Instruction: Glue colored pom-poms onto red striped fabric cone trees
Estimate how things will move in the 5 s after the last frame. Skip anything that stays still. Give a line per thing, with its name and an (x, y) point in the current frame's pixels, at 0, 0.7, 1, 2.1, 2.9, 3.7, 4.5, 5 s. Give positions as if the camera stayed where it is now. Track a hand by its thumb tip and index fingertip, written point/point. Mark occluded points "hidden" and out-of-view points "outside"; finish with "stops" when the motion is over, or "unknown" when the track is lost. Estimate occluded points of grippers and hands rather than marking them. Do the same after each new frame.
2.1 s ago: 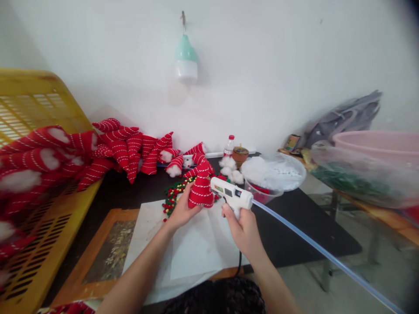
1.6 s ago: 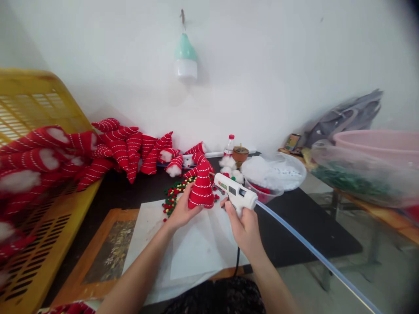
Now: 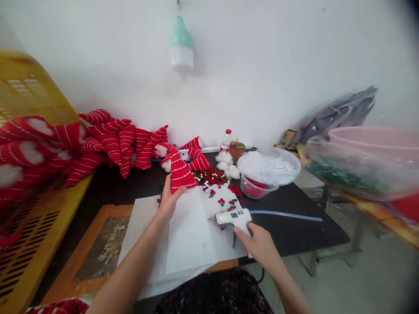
red striped fabric cone tree: (181, 174) (191, 178) (191, 178) (192, 180) (196, 182) (187, 177) stops
left hand: (184, 185)/(176, 171) (194, 190)/(184, 174) (194, 191)/(186, 175) (197, 192)/(188, 178) (199, 196)/(189, 179) (192, 188)/(181, 175) stops
right hand: (234, 228)/(245, 239) (227, 199)/(221, 202) (218, 192)/(213, 192) (214, 193)/(211, 195) (205, 169)/(198, 170) (208, 185)/(203, 187) (202, 170)/(199, 172) (209, 187)/(205, 189)

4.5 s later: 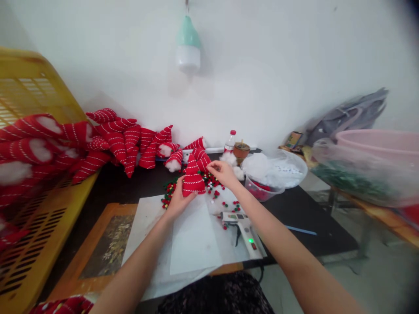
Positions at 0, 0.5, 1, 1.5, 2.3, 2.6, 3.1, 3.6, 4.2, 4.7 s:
small green pom-pom: hidden hidden (209, 187) (202, 165) (193, 161) stops
small white pom-pom: hidden hidden hidden hidden hidden hidden hidden (208, 188) (200, 178) (197, 180)
right hand: (206, 171)/(203, 173) (213, 188)/(209, 189) (213, 190)/(209, 190) (204, 166)/(203, 165) (218, 178)/(214, 179) (214, 185)/(209, 185) (214, 188)/(210, 190) (214, 189)/(206, 188) (203, 180)/(200, 180) (205, 172)/(201, 171)

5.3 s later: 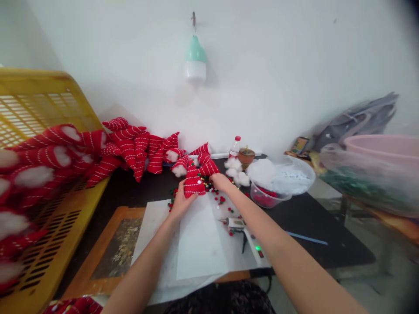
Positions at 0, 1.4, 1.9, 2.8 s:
small white pom-pom: (198, 181) (194, 181) (190, 179) hidden
small yellow pom-pom: (211, 182) (196, 173) (191, 172) hidden
left hand: (198, 192)/(189, 180) (192, 192)/(188, 177) (189, 190)/(184, 176) (199, 195)/(190, 180)
right hand: (207, 184)/(208, 181) (211, 175)/(206, 176) (200, 185)/(202, 182) (194, 185)/(193, 187)

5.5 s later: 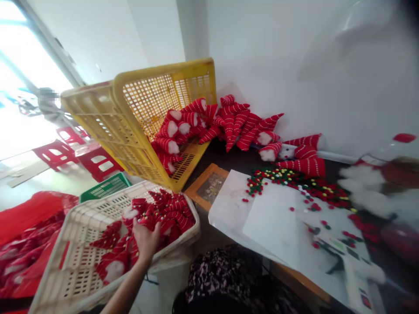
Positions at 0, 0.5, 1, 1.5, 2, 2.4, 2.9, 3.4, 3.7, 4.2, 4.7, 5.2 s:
red striped fabric cone tree: hidden (156, 152) (218, 171) (234, 167) (285, 173) (289, 175) (293, 177) stops
white hot glue gun: (347, 260) (347, 259) (347, 259) (413, 282) (398, 252) (358, 222) (352, 219) (353, 223) (346, 222) stops

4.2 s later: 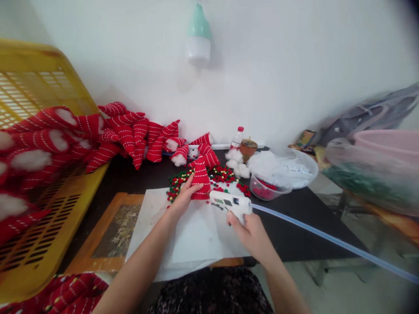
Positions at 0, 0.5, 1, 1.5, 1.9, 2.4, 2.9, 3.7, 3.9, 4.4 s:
white hot glue gun: (232, 204) (232, 204) (233, 204) (246, 200) (245, 200) (238, 196) (237, 197) (245, 194) stops
left hand: (203, 184)/(197, 172) (203, 183)/(197, 172) (203, 182)/(198, 172) (196, 177)/(201, 178) (204, 189)/(200, 173) (209, 194)/(201, 172) (209, 193)/(201, 172) stops
right hand: (229, 213)/(226, 221) (228, 213)/(226, 220) (229, 213)/(230, 226) (239, 209)/(234, 214) (239, 208)/(232, 217) (232, 204)/(230, 217) (232, 205)/(232, 221) (239, 201)/(233, 210) (238, 201)/(231, 213) (237, 202)/(235, 218)

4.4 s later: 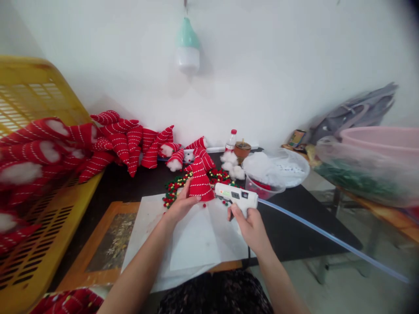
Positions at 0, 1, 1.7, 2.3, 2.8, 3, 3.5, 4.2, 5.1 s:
white hot glue gun: (237, 197) (225, 201) (229, 201) (224, 201) (234, 196) (228, 194) (227, 195) (234, 190) (240, 190)
right hand: (232, 204)/(231, 221) (219, 210)/(216, 212) (224, 210)/(221, 205) (220, 210)/(217, 214) (227, 203)/(223, 208) (222, 202)/(218, 209) (221, 203)/(219, 211) (228, 196)/(224, 210) (232, 196)/(225, 202)

